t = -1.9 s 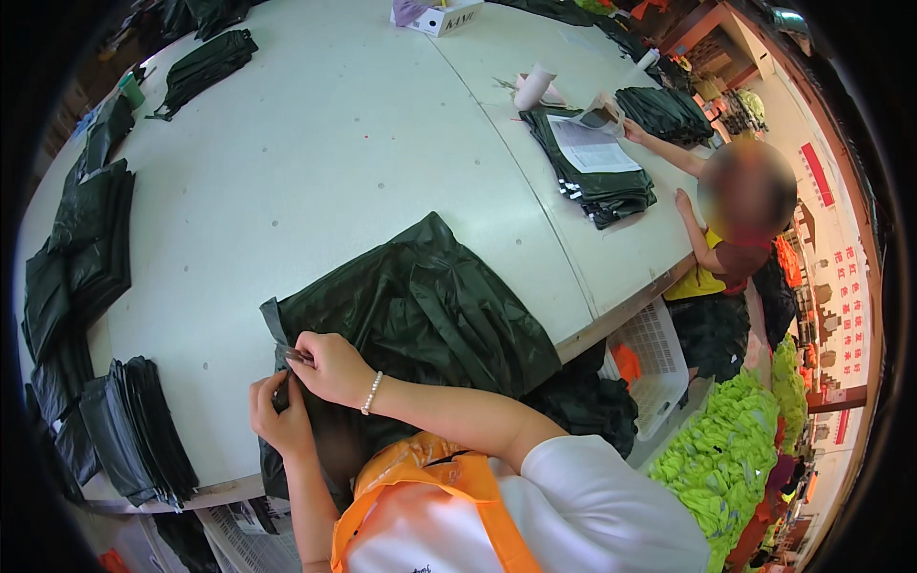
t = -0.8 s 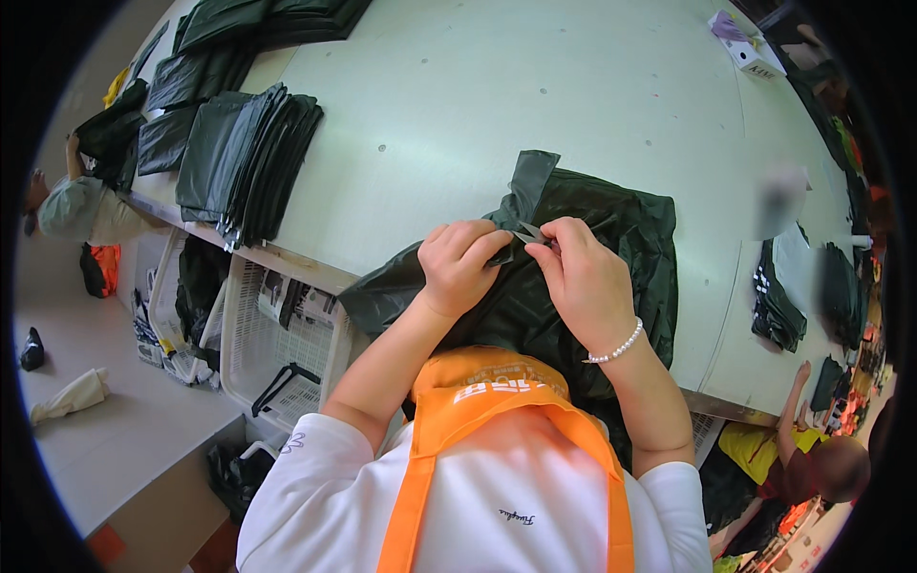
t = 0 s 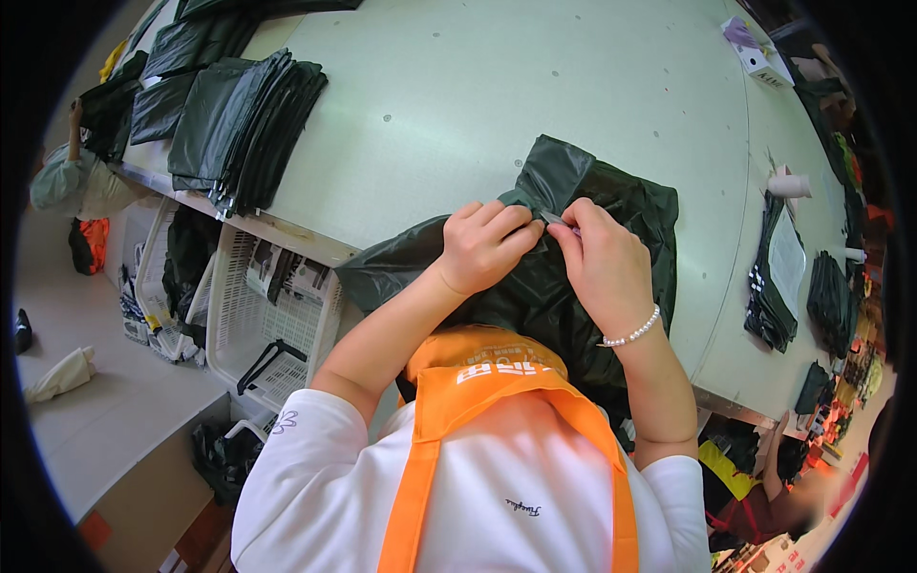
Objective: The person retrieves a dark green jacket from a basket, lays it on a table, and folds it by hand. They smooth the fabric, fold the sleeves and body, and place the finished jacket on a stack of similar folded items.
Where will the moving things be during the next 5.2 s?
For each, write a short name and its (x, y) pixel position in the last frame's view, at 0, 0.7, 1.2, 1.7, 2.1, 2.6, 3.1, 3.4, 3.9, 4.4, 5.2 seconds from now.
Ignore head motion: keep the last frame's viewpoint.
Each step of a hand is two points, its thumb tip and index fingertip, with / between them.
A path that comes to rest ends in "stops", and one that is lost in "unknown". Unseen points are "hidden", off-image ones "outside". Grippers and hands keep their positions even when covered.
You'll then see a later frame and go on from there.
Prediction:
dark green jacket: (545, 279) (548, 282) (549, 252) (571, 248) (624, 261) (629, 259) (561, 255) (530, 242) (565, 396) (517, 535) (644, 328)
small pink thread snips: (559, 222) (576, 205) (686, 262) (694, 218) (742, 231) (729, 215) (730, 302) (729, 317) stops
left hand: (520, 237)/(538, 225) (514, 241)/(532, 230) (437, 136)/(419, 137) (597, 178)/(597, 126) (699, 216)/(689, 214) (702, 177)/(691, 191) (504, 214)/(505, 222) (592, 254)/(563, 239) (546, 505)/(543, 490) (410, 538)/(477, 520) unknown
right hand: (557, 226)/(576, 229) (558, 198)/(565, 197) (675, 255)/(676, 253) (675, 211)/(673, 213) (720, 218)/(708, 215) (700, 205)/(700, 204) (723, 300)/(733, 301) (621, 290)/(626, 272) (568, 312)/(574, 285) (648, 533)/(648, 532) unknown

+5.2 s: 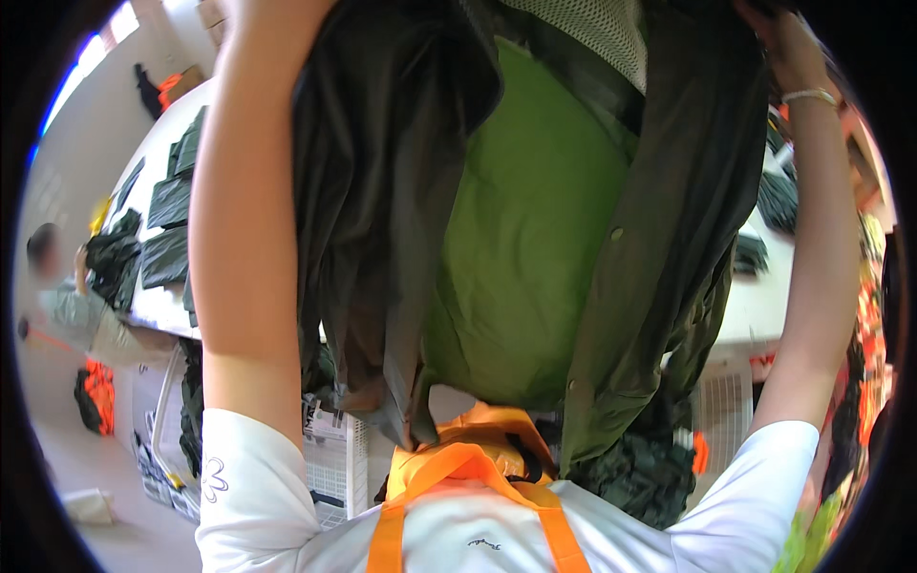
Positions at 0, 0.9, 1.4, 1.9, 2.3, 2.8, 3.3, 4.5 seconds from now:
dark green jacket: (530, 215) (464, 215) (443, 221) (456, 210) (486, 229) (492, 236) (494, 242) (515, 256)
left hand: outside (396, 289)/(391, 275) (342, 249)/(349, 252) (384, 245)/(385, 258) (434, 284)/(453, 291) (452, 288)/(456, 293) (516, 286)/(522, 291) (610, 316)/(609, 313)

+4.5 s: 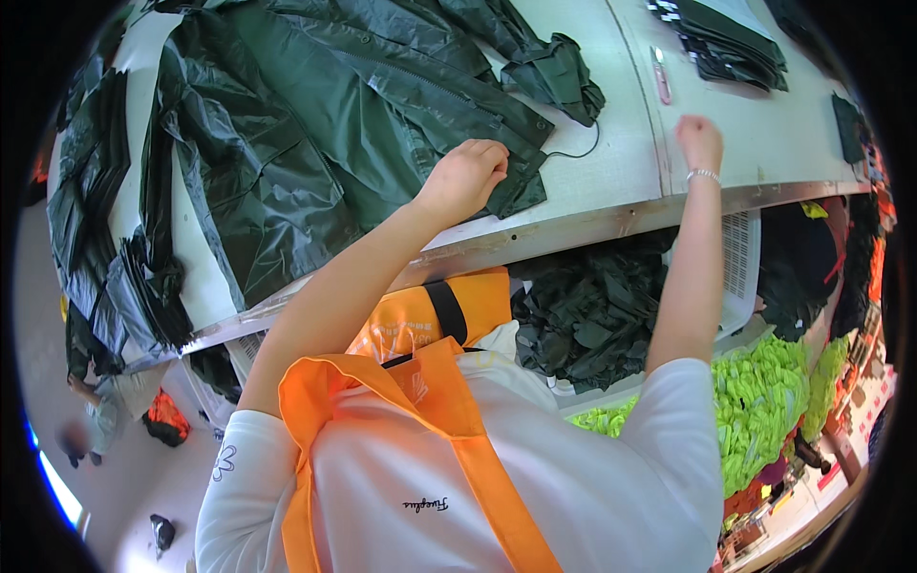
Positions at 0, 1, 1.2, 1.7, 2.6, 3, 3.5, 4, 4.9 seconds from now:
dark green jacket: (344, 122) (335, 140) (335, 142) (334, 132) (348, 139) (348, 139) (335, 127) (327, 143) (316, 135)
small pink thread snips: (661, 77) (554, 164) (550, 161) (555, 160) (614, 133) (632, 116) (660, 90) (676, 70) (337, 217)
left hand: (501, 176)/(497, 172) (508, 174)/(507, 162) (516, 176)/(510, 162) (524, 156)/(517, 156) (405, 253)/(401, 252) (310, 384)/(317, 391) (353, 244)/(362, 242) (330, 245)/(347, 242) (329, 226)/(342, 220)
right hand: (679, 114)/(677, 121) (555, 177)/(563, 164) (551, 175)/(560, 162) (553, 173)/(561, 160) (617, 147)/(624, 135) (662, 60)/(675, 54) (377, 231)/(383, 221) (687, 85)/(692, 84) (358, 212)/(360, 196)

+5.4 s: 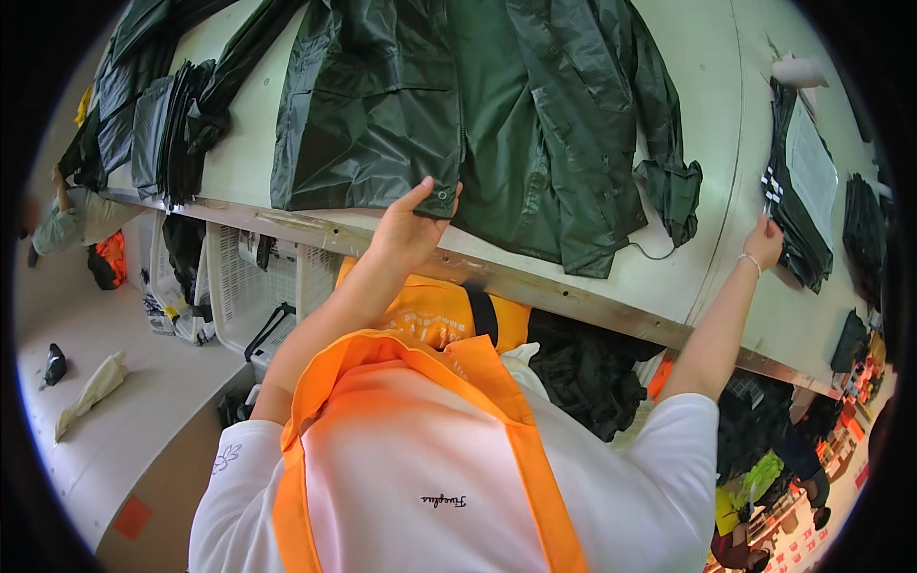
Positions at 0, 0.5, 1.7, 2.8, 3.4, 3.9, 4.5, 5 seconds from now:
dark green jacket: (480, 107) (465, 87) (445, 80) (446, 78) (439, 84) (439, 92) (431, 91) (434, 111)
small pink thread snips: (767, 216) (750, 252) stops
left hand: (426, 181)/(440, 177) (426, 189)/(440, 177) (427, 177)/(427, 188) (441, 179)/(428, 189) (410, 196)/(402, 214) (409, 206)/(391, 228) (402, 245)/(405, 239) (412, 307)/(407, 298)
right hand: (759, 210)/(763, 219) (512, 177)/(514, 163) (446, 188)/(445, 203) (434, 206)/(432, 214) (433, 221)/(432, 223) (423, 217)/(422, 221) (411, 230)/(417, 218) (448, 108)/(442, 102)

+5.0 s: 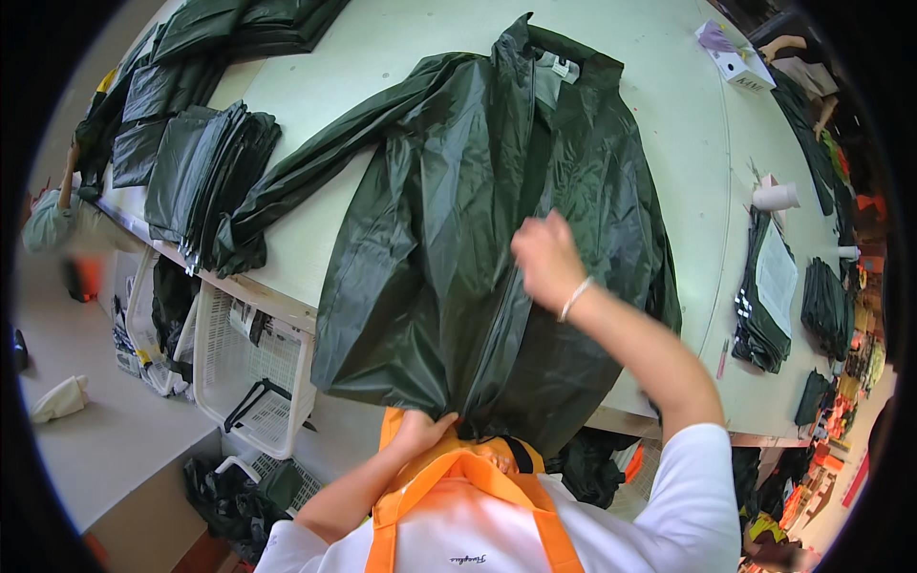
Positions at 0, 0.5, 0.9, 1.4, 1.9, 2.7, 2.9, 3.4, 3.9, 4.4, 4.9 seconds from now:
dark green jacket: (494, 244) (480, 252) (492, 232) (492, 251) (491, 250) (477, 258) (476, 260) (481, 262) (484, 267) (478, 284) (505, 266)
left hand: (450, 417)/(443, 408) (448, 446)/(429, 445) (441, 300)/(435, 249) (484, 250)/(483, 229) (512, 192)/(491, 194) (515, 179)/(503, 186) (511, 174)/(501, 180) (481, 297)/(462, 298) (485, 289)/(476, 298) (349, 226)/(328, 218) (329, 83)/(308, 84)
right hand: (527, 258)/(524, 252) (531, 139)/(551, 110) (505, 243)/(527, 200) (515, 207)/(537, 187) (519, 200)/(525, 202) (501, 207)/(504, 207) (502, 201)/(505, 198) (486, 314)/(492, 306) (480, 310)/(486, 312) (634, 336)/(639, 336) (751, 259)/(754, 260)

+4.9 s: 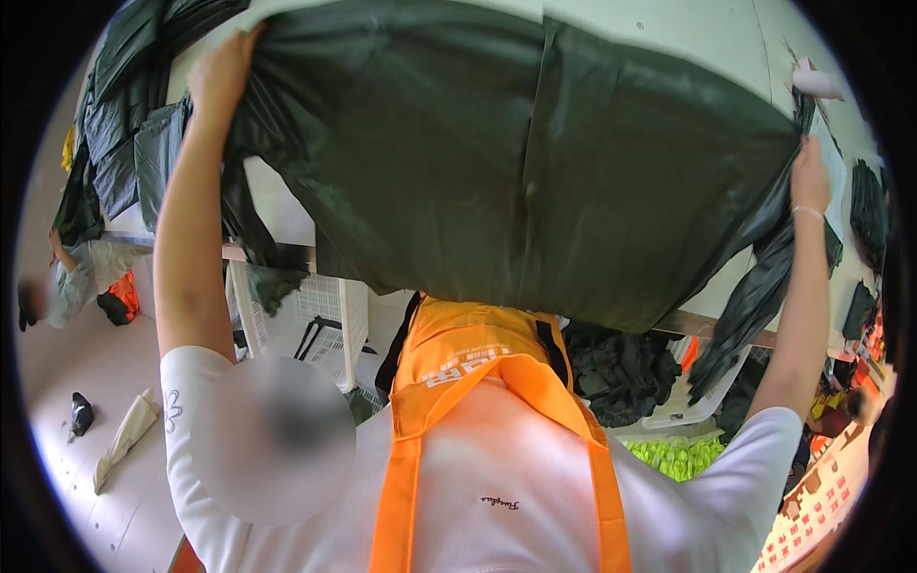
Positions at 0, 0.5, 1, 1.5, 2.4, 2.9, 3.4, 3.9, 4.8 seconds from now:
dark green jacket: (516, 158) (524, 166) (516, 170) (516, 172) (520, 136) (523, 144) (572, 144) (551, 148) (409, 129)
small pink thread snips: (777, 257) (777, 257) (777, 257) (777, 257) (777, 257) (777, 257) (777, 257) (776, 245) (258, 157)
left hand: (260, 33)/(242, 43) (415, 171)/(388, 124) (511, 184)/(479, 181) (523, 186)/(509, 206) (455, 129)/(434, 94) (492, 268)/(493, 268) (502, 265)/(504, 270) (500, 295)/(491, 318) (316, 255)/(315, 254)
right hand: (802, 143)/(805, 144) (636, 212)/(661, 178) (551, 199)/(563, 201) (516, 211)/(526, 206) (602, 157)/(637, 138) (536, 281)/(539, 268) (518, 292)/(519, 284) (772, 252)/(776, 248) (257, 156)/(269, 141)

